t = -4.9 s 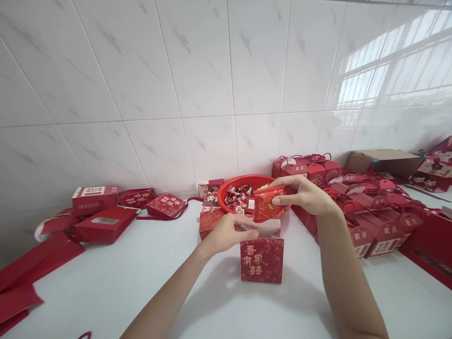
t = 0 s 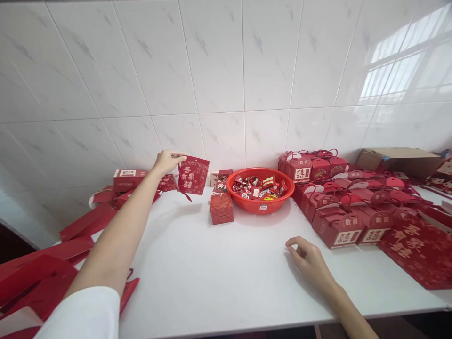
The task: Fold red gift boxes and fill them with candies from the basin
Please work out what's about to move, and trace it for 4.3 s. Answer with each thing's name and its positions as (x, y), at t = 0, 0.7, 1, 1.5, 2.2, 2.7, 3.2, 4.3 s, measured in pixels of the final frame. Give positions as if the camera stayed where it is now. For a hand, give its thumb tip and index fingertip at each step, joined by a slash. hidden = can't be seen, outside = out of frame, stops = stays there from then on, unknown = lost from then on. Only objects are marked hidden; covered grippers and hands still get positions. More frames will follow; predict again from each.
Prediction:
red floral gift bag: (193, 175) (221, 244) (233, 260) (228, 250) (246, 241) (242, 230) stops
red ribbon: (187, 196) (245, 232) (288, 229) hidden hidden hidden hidden hidden
left hand: (188, 159)/(186, 158) (224, 203)/(222, 207) (232, 227)/(230, 230) (235, 224)/(235, 228) (243, 205)/(244, 211) (245, 187)/(246, 190) (247, 193)/(251, 195) (258, 188)/(257, 181)
right hand: (291, 247)/(287, 249) (271, 219)/(267, 200) (286, 197)/(287, 205) unknown

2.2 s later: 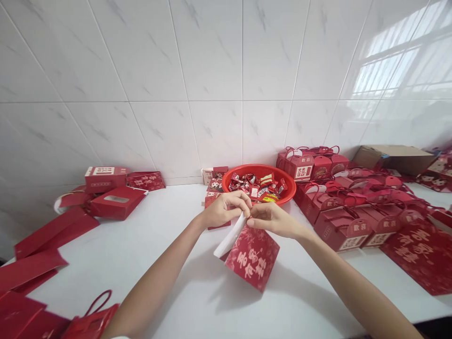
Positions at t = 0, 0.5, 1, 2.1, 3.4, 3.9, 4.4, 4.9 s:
red floral gift bag: (249, 254) (243, 240) stops
red snack packet with white label: hidden hidden hidden (265, 182) (279, 172) (276, 174) (272, 176) (271, 173)
left hand: (246, 213)/(247, 221) (246, 191)/(247, 194) (246, 195)/(251, 197) (259, 189)/(257, 180) (266, 198)/(269, 196) (263, 180)/(253, 184) (258, 175)/(255, 180) (248, 168)/(249, 172)
right hand: (247, 223)/(248, 225) (256, 214)/(260, 221) (267, 186)/(268, 181) (261, 184)/(260, 180) (279, 170)/(282, 168) (277, 170)/(280, 169) (272, 170)/(276, 172) (268, 165)/(268, 165)

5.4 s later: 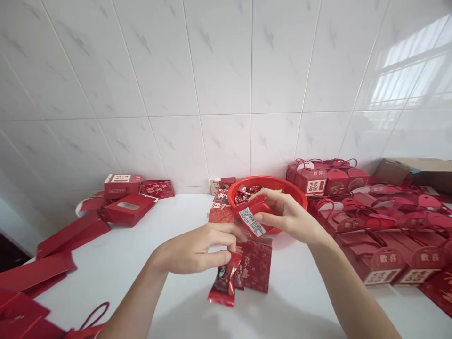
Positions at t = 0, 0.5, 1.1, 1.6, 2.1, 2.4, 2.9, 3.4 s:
red floral gift bag: (253, 264) (249, 253) (249, 253) (254, 248) (252, 251) stops
red snack packet with white label: (254, 217) (247, 218) (247, 224) hidden hidden hidden hidden hidden
shiny dark red candy packet: (225, 280) (228, 263) (223, 263) (226, 256) (240, 223) (242, 216) (245, 211) hidden
left hand: (231, 254)/(226, 266) (230, 243)/(223, 255) (227, 245)/(221, 254) (229, 240)/(222, 250) (238, 211)/(235, 223) (238, 210)/(240, 215) (244, 233)/(243, 212) (243, 230)/(244, 213)
right hand: (253, 216)/(249, 210) (251, 218)/(245, 211) (250, 224)/(242, 225) (258, 222)/(257, 221) (246, 219)/(260, 226) (242, 225)/(256, 222) (251, 217)/(262, 222) (256, 218)/(258, 215)

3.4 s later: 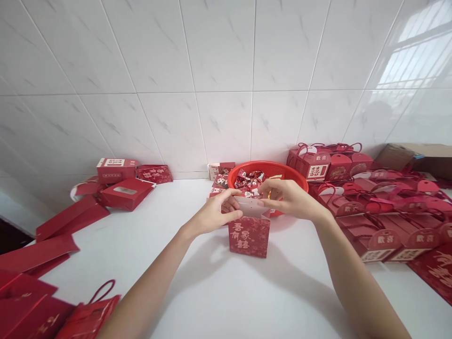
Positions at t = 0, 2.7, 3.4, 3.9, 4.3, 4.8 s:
red floral gift bag: (249, 233) hidden hidden (436, 278) stops
red gift bag with window: (126, 193) hidden (171, 220) (152, 265) (144, 285) (169, 278)
right hand: (258, 202)/(259, 199) (303, 257)/(302, 257) (300, 259)/(299, 260) (286, 260)/(282, 266) (272, 269)/(267, 275) (264, 249)/(260, 246)

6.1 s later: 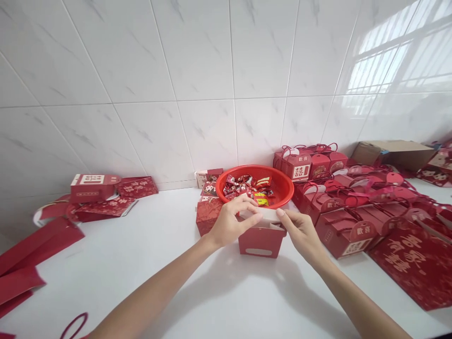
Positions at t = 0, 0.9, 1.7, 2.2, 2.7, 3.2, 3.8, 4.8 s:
bunch of yellow and red candy packets: hidden hidden hidden (249, 182) (256, 177) (270, 184) (264, 209) (254, 205)
left hand: (260, 215)/(259, 218) (253, 188)/(257, 191) (248, 186)/(248, 186) (247, 185)/(246, 177) (241, 173)/(241, 174) (252, 212)/(254, 216) (257, 224)/(264, 206) (256, 219)/(261, 209)
right hand: (277, 209)/(277, 229) (264, 195)/(253, 187) unknown

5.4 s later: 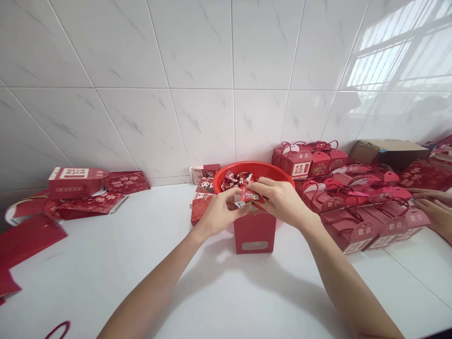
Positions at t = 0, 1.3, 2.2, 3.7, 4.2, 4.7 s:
bunch of yellow and red candy packets: (249, 198) (253, 210) (256, 200) hidden hidden hidden
left hand: (254, 208)/(253, 198) (251, 211)/(246, 212) (248, 210)/(247, 212) (264, 241)/(262, 243) (272, 274)/(275, 273) (233, 198)/(237, 198)
right hand: (257, 195)/(247, 193) (266, 195)/(260, 191) (266, 213)/(259, 203) unknown

